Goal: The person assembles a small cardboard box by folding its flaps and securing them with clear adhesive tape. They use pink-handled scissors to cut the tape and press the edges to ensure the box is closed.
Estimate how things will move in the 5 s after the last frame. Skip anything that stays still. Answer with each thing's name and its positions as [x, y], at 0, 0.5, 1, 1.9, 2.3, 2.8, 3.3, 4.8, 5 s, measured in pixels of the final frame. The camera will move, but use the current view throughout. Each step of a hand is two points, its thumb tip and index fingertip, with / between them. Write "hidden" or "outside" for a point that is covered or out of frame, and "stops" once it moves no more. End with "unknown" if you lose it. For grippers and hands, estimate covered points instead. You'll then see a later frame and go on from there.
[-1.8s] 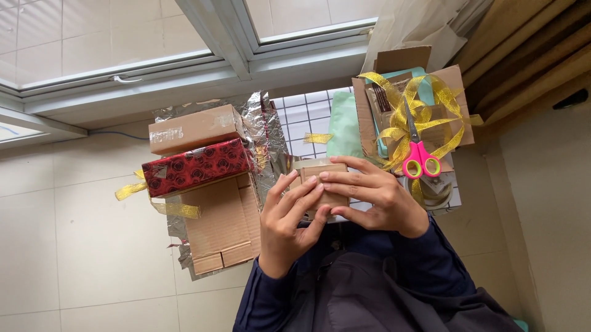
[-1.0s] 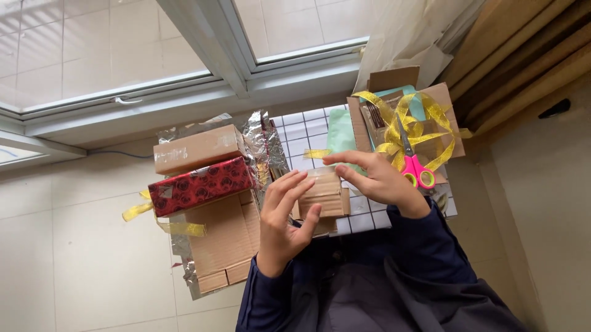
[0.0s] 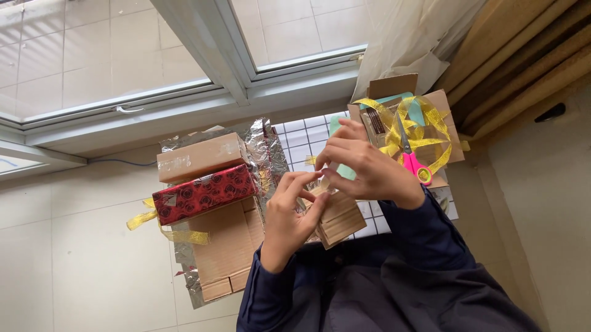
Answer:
small cardboard box: [339, 218] [328, 212] [323, 214] [326, 209] stops
roll of clear tape: [321, 179] [315, 157] [314, 164] [314, 154] [323, 147] [319, 142] [325, 152] stops
left hand: [328, 192]/[322, 175] [313, 180]/[313, 176] [307, 185]/[309, 173] [317, 179]/[312, 166] [320, 172]/[317, 159] [318, 169]/[314, 159] [320, 172]/[315, 156] stops
right hand: [322, 172]/[319, 172] [329, 185]/[329, 171] [319, 241]/[312, 213] [323, 234]/[316, 206] [327, 233]/[320, 207] [327, 233]/[321, 206] [325, 234]/[320, 206] [332, 246]/[328, 209] [337, 238]/[336, 207]

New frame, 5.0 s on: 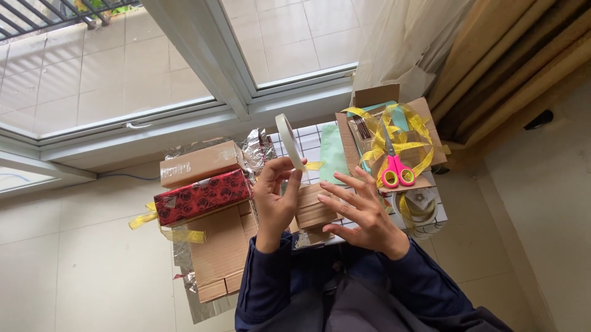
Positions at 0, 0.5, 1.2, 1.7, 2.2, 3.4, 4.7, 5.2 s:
roll of clear tape: [290, 142] [300, 142] [309, 137] [308, 134] [300, 132] [288, 139] [285, 147] [287, 145]
pink-handled scissors: [392, 158] [392, 158] [394, 157] [389, 155] [396, 151] [371, 177] [349, 162] [346, 159]
left hand: [301, 169]/[296, 158] [305, 170]/[303, 159] [312, 168]/[308, 160] [312, 166]/[307, 158] [307, 164]/[302, 154] [298, 173]/[291, 164] [297, 182]/[289, 177] [295, 180]/[287, 174]
right hand: [319, 230]/[316, 200] [350, 212]/[344, 185] [403, 181]/[403, 160] [392, 174]/[398, 160] [401, 168]/[405, 149] [392, 198]/[373, 170] [379, 157]/[351, 158] [373, 150]/[349, 153]

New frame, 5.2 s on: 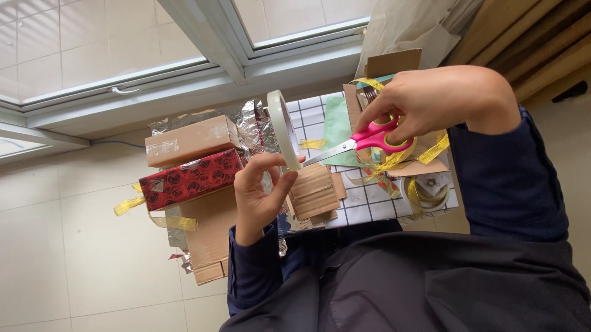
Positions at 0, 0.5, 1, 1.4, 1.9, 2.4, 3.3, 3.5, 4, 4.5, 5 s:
roll of clear tape: [284, 130] [275, 125] [271, 125] [274, 125] [273, 129] [269, 128] [388, 156] [398, 143] [400, 124] stops
pink-handled scissors: [354, 144] [352, 143] [355, 147] [354, 147] [355, 145] [358, 133] [441, 157] [455, 165] [451, 140] [438, 123] [423, 118]
left hand: [294, 172]/[285, 164] [288, 169]/[278, 161] [290, 161]/[283, 150] [295, 162]/[286, 150] [293, 165]/[284, 154] [289, 162]/[279, 151] [416, 215]/[418, 201] [428, 190]/[431, 178] [424, 157]/[432, 146] [427, 148]/[428, 136] [408, 137]/[413, 126]
right hand: [388, 139]/[359, 138] [385, 140]/[357, 137] [388, 149]/[360, 140] [392, 150]/[357, 136] [385, 168]/[356, 135] [385, 152]/[361, 122] [454, 196]/[448, 158] [463, 206]/[467, 169] [458, 174]/[463, 139] [442, 154]/[447, 124] [424, 147]/[435, 122]

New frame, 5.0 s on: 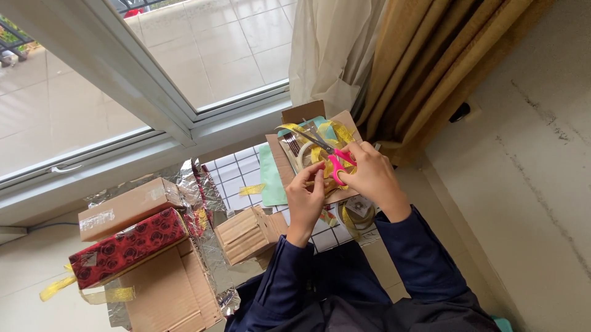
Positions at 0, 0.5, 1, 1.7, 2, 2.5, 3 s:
left hand: [320, 172]/[323, 162] [332, 174]/[326, 162] [332, 177]/[327, 165] [318, 206]/[316, 191] [306, 257]/[299, 238] [248, 292]/[237, 274] [236, 265]/[212, 238]
right hand: [338, 177]/[342, 155] [332, 177]/[331, 159] [334, 178]/[326, 162] [321, 199]/[313, 183] [314, 245]/[305, 223] [265, 280]/[257, 245] [246, 270]/[232, 223]

